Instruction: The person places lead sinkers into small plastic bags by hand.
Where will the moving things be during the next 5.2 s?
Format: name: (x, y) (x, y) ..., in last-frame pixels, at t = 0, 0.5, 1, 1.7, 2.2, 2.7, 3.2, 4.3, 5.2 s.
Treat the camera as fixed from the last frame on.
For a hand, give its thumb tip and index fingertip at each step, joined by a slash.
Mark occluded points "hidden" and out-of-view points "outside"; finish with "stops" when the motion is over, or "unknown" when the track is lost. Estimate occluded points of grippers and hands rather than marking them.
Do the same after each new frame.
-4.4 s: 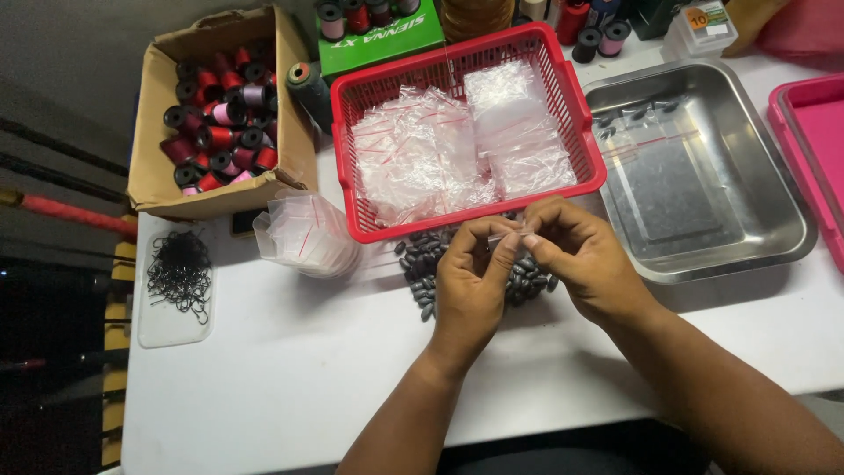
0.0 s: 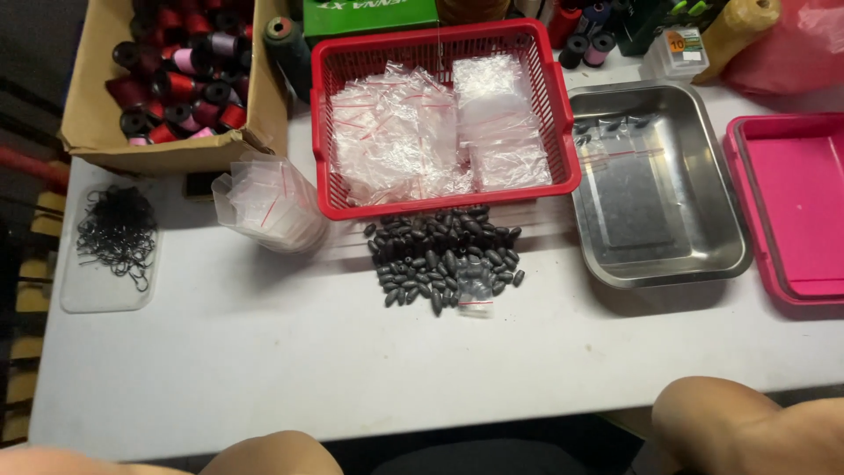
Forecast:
small zip bag with lead sinkers: (475, 298) (475, 298) (475, 298) (476, 297) (473, 285) (484, 250) (485, 257) (486, 253) (489, 246)

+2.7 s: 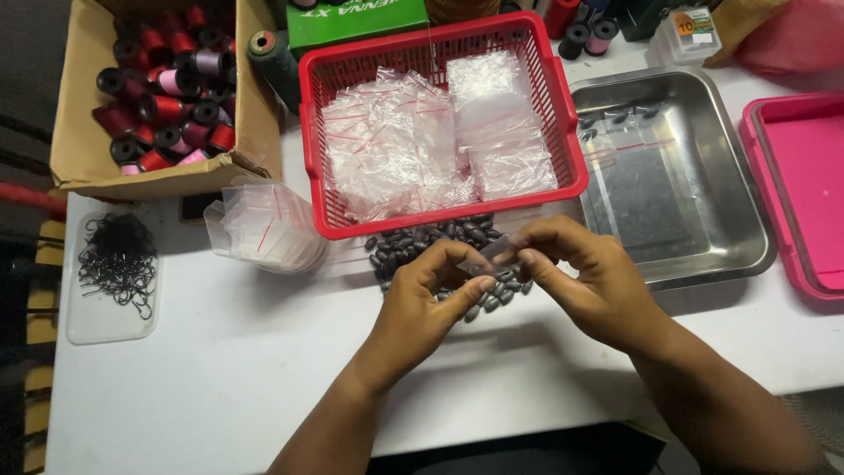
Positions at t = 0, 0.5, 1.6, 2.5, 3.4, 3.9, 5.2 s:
left hand: (494, 285)/(488, 265) (494, 283)/(484, 261) (469, 253)/(478, 261) (480, 245)/(484, 249) (485, 257)/(490, 244) (480, 252)/(481, 256) (478, 251)/(486, 250)
right hand: (518, 257)/(505, 247) (507, 262)/(501, 259) (499, 253)/(489, 248) (508, 240)/(492, 236) (493, 255)/(501, 250) (507, 248)/(491, 251) (512, 237)/(493, 235)

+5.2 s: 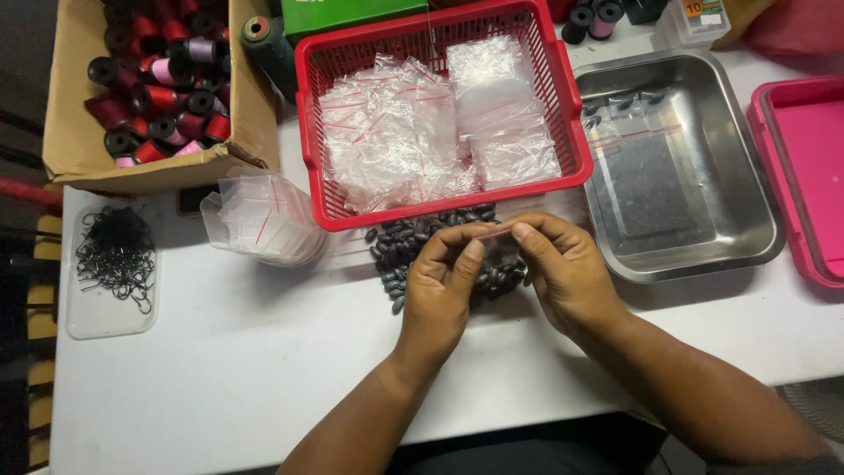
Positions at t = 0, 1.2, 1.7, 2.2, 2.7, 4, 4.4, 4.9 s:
small zip bag with lead sinkers: (497, 241) (528, 277) (684, 134) (665, 114) (625, 127) (625, 118) stops
left hand: (481, 241)/(490, 239) (533, 297)/(523, 257) (557, 326)/(552, 296) (552, 319)/(548, 297) (558, 327)/(555, 302) stops
right hand: (516, 227)/(497, 224) (561, 277)/(560, 275) (673, 148)/(671, 141) (650, 116)/(649, 108) (643, 146)/(635, 129) (634, 156)/(618, 115) stops

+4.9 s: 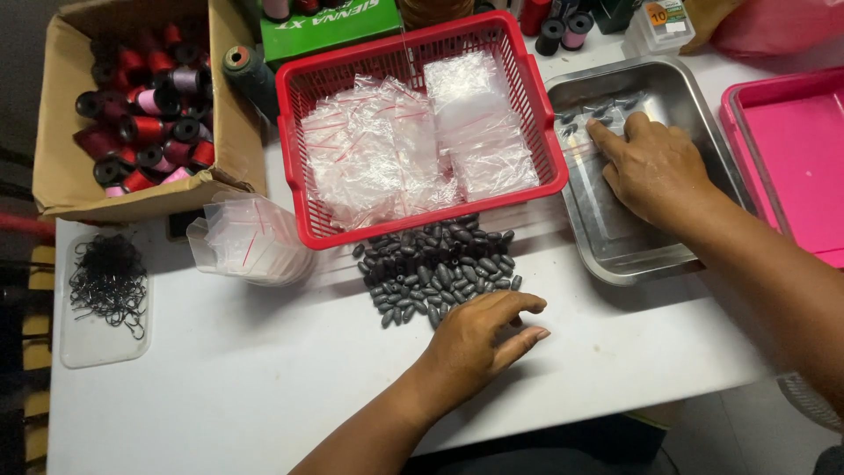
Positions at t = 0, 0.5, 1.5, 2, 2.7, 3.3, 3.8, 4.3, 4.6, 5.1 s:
left hand: (544, 334)/(541, 309) (543, 334)/(540, 310) (543, 334)/(540, 310) (542, 334)/(539, 309) (543, 334)/(539, 310) (544, 335)/(540, 309) (544, 336)/(540, 310) (545, 337)/(541, 309) (534, 327)/(533, 308) (245, 229)/(225, 207)
right hand: (609, 164)/(592, 121) (609, 164)/(598, 125) (612, 183)/(597, 141) (592, 198)/(582, 154) (603, 193)/(590, 151) (594, 198)/(579, 155) (587, 198)/(574, 158) (595, 195)/(581, 155) (627, 151)/(612, 132) (469, 275)/(452, 266)

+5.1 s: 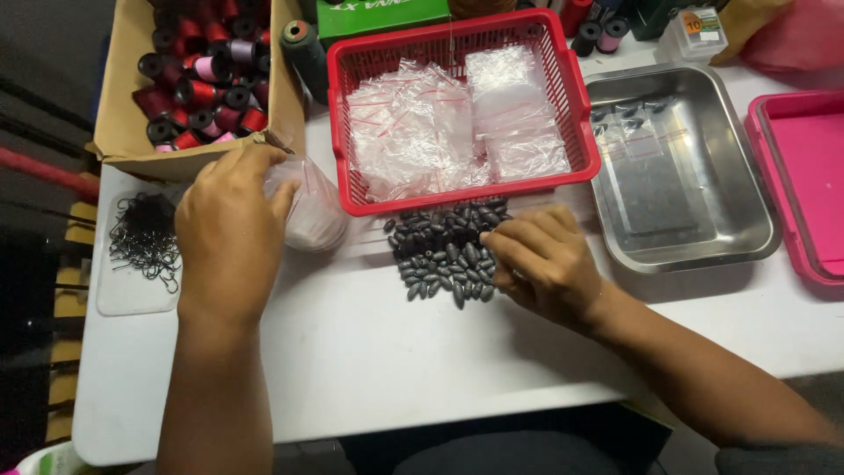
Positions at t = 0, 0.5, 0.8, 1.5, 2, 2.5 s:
small empty zip bag: hidden hidden (286, 176) (268, 179) (474, 219) (483, 226)
left hand: (294, 189)/(279, 165) (305, 203)/(287, 167) (290, 184)/(291, 165) (272, 192)/(256, 174) (483, 236)/(479, 216) (491, 242)/(485, 231)
right hand: (504, 247)/(488, 238) (504, 255)/(492, 247) (509, 254)/(495, 246) (507, 253)/(494, 246) (507, 240)/(522, 209) (514, 232)/(503, 230)

